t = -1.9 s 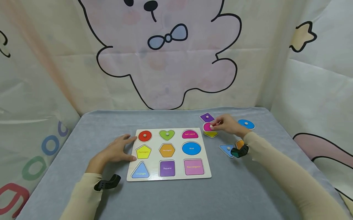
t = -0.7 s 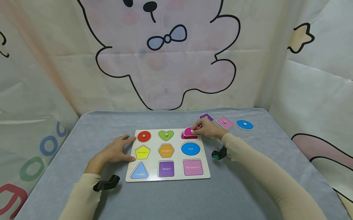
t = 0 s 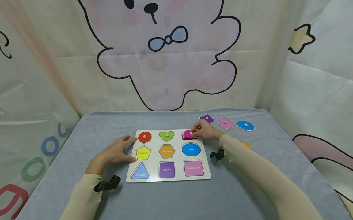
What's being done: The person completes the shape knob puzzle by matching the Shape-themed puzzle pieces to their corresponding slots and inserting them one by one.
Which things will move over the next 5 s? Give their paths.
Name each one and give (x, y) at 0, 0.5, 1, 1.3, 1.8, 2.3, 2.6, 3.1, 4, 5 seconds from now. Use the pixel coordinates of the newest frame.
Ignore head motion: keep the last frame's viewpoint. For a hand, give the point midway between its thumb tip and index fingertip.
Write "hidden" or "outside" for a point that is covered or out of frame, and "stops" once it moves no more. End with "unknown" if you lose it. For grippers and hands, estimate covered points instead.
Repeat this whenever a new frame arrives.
right hand: (193, 134) (192, 135) (192, 134) (198, 131) (207, 130) (211, 130) (212, 131) (212, 132) (213, 132) (209, 129)

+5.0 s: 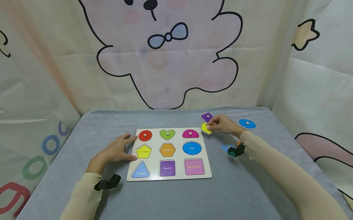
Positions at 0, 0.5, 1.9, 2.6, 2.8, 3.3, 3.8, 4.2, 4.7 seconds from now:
yellow pentagon puzzle piece: (207, 128) (203, 128) (183, 132) (176, 138) (174, 140) (168, 142) (162, 144) (157, 146) (151, 148)
right hand: (209, 128) (205, 128) (185, 132) (178, 138) (176, 140) (169, 143) (163, 144) (158, 146) (152, 148)

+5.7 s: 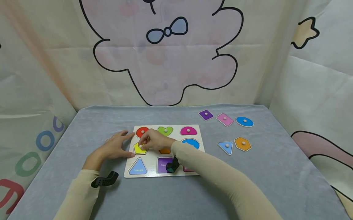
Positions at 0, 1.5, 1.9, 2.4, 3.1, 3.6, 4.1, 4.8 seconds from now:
right hand: (141, 148) (142, 143) (152, 142) (167, 139) (186, 136) (200, 133) (217, 134) (242, 137)

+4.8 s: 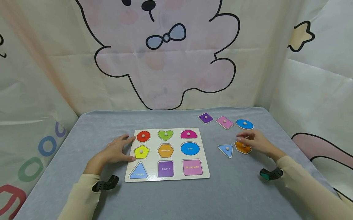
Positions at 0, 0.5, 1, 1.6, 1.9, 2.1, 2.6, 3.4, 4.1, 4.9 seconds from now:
orange hexagon puzzle piece: (243, 147) (243, 146) (242, 145) (237, 141) (234, 140) (231, 139) (224, 138) (209, 137) (198, 139) (187, 142)
right hand: (241, 139) (246, 146) (246, 146) (241, 142) (237, 140) (234, 139) (227, 138) (211, 137) (201, 140) (189, 142)

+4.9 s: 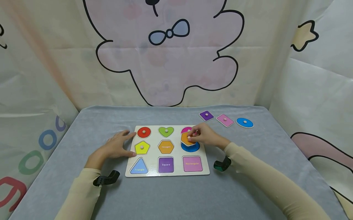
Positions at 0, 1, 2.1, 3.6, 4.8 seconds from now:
orange hexagon puzzle piece: (189, 139) (177, 141) (166, 146) stops
right hand: (190, 139) (178, 141) (167, 148) (166, 148) (186, 139)

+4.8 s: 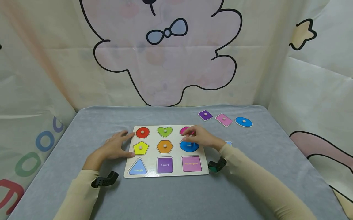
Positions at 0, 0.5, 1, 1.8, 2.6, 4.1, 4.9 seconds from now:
right hand: (185, 139) (196, 133) (207, 129) (221, 127) (234, 124) (248, 122) (248, 122)

